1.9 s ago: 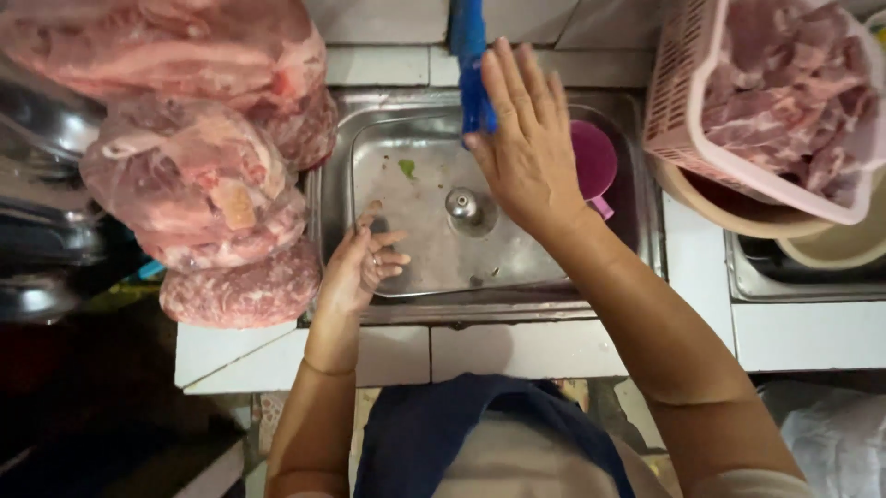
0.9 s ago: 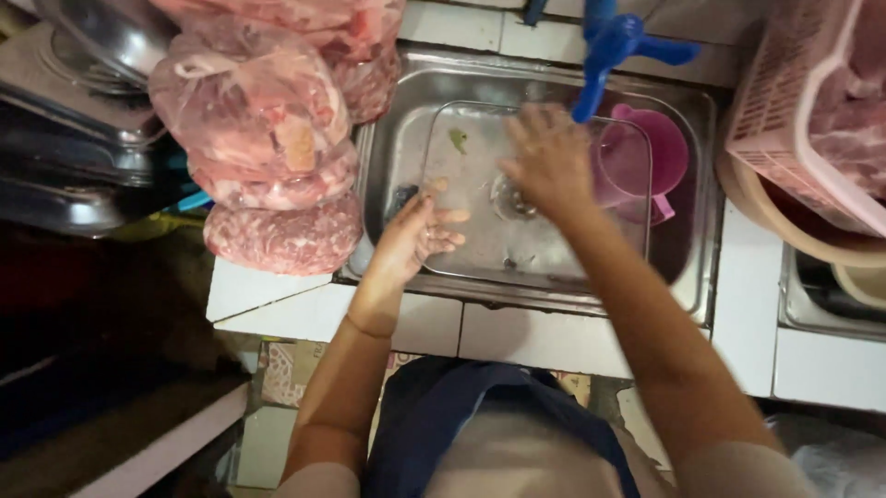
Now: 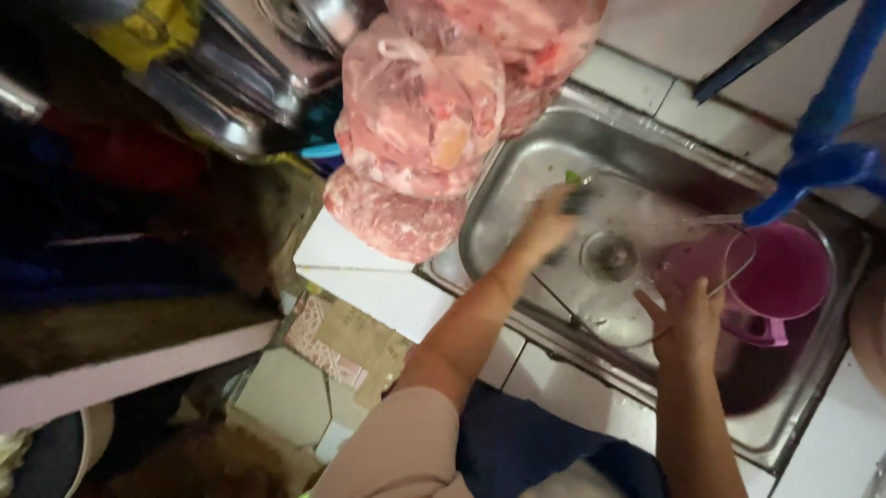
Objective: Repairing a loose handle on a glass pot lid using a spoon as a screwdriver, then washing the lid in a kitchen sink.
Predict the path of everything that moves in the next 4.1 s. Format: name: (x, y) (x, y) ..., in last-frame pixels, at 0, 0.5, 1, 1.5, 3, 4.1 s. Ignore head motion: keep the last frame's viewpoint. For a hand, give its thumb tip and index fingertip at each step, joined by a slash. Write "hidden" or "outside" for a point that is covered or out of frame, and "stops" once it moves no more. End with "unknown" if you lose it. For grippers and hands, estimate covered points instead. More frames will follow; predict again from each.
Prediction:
rectangular glass pot lid: (631, 256) (609, 262) (607, 255) (607, 245) (614, 250) (598, 228)
dark scouring pad: (572, 208) (664, 203) (647, 200) hidden (619, 218) (639, 285)
left hand: (591, 226)/(589, 190) (645, 225)/(650, 205) (642, 212)/(640, 198) (674, 242)/(679, 228) (607, 226)/(609, 215) (620, 290)/(623, 273)
right hand: (706, 268)/(724, 268) (678, 280)/(695, 269) (666, 276)/(691, 261) (660, 275)/(690, 260) (676, 265)/(705, 252) (684, 245)/(700, 237)

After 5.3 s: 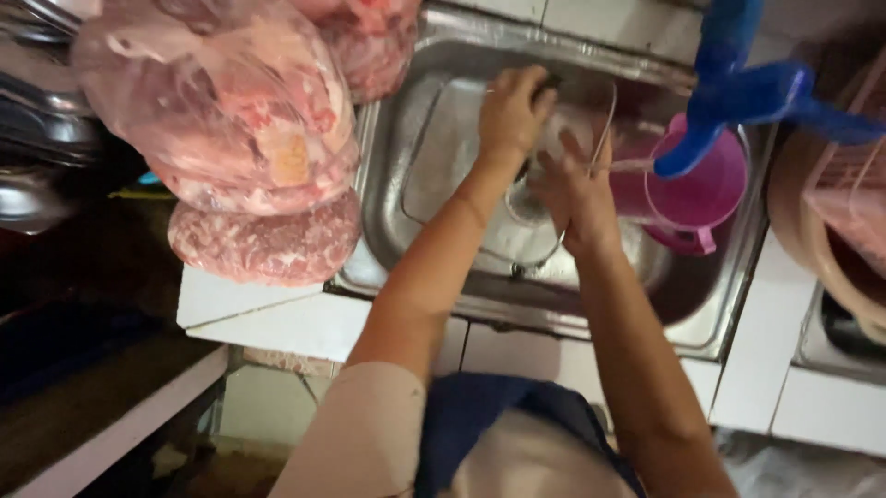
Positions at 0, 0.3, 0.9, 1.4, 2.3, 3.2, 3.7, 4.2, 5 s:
rectangular glass pot lid: (508, 172) (510, 172) (527, 173) (522, 173) (527, 183) (526, 196) (572, 201) (488, 187) (531, 201)
dark scouring pad: (545, 87) (519, 103) (479, 127) (587, 200) (497, 224) (458, 131) (436, 142) (425, 177) (425, 177)
left hand: (551, 101)/(544, 81) (547, 114)/(543, 93) (491, 136)/(486, 125) (582, 209)/(579, 192) (502, 232)/(500, 227) (458, 135)/(453, 122) (485, 164)/(478, 146) (374, 207)/(380, 176) (420, 226)/(429, 208)
right hand: (562, 163)/(600, 123) (564, 196)/(607, 145) (585, 175)/(630, 137) (615, 165)/(628, 150) (614, 156)/(625, 141) (592, 205)/(641, 177) (692, 235)/(724, 209) (569, 157)/(618, 111) (476, 164)/(476, 136)

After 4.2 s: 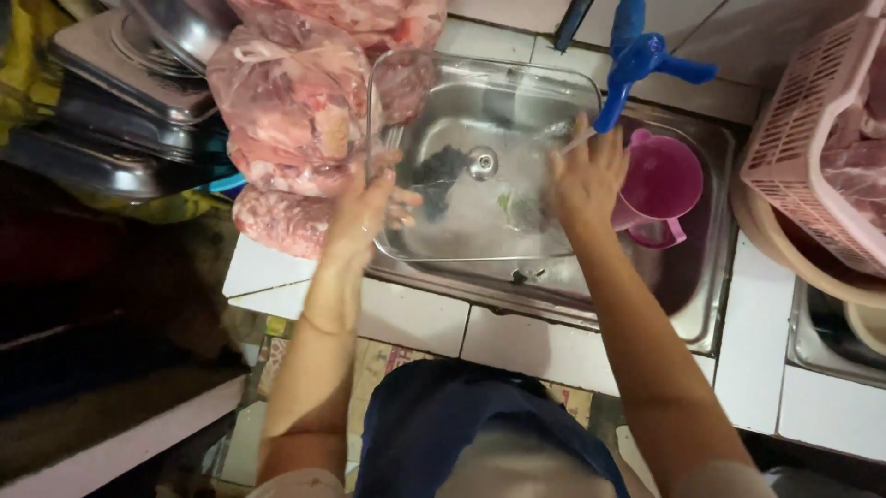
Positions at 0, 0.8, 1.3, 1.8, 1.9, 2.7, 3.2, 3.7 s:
rectangular glass pot lid: (482, 162) (520, 187) (460, 190) (486, 217) (498, 206) (530, 182) (593, 191) (555, 190)
left hand: (392, 171)/(398, 153) (429, 204)/(437, 194) (396, 221)/(395, 199) (404, 269)/(426, 253) (407, 251)/(430, 234) (632, 134)/(633, 115) (557, 229)/(566, 198) (588, 148)/(586, 110)
right hand: (550, 151)/(585, 114) (475, 156)/(475, 134) (521, 209)/(537, 178) (578, 138)/(546, 132) (608, 153)/(576, 123) (604, 204)/(619, 158) (674, 237)/(696, 199) (634, 231)/(644, 193)

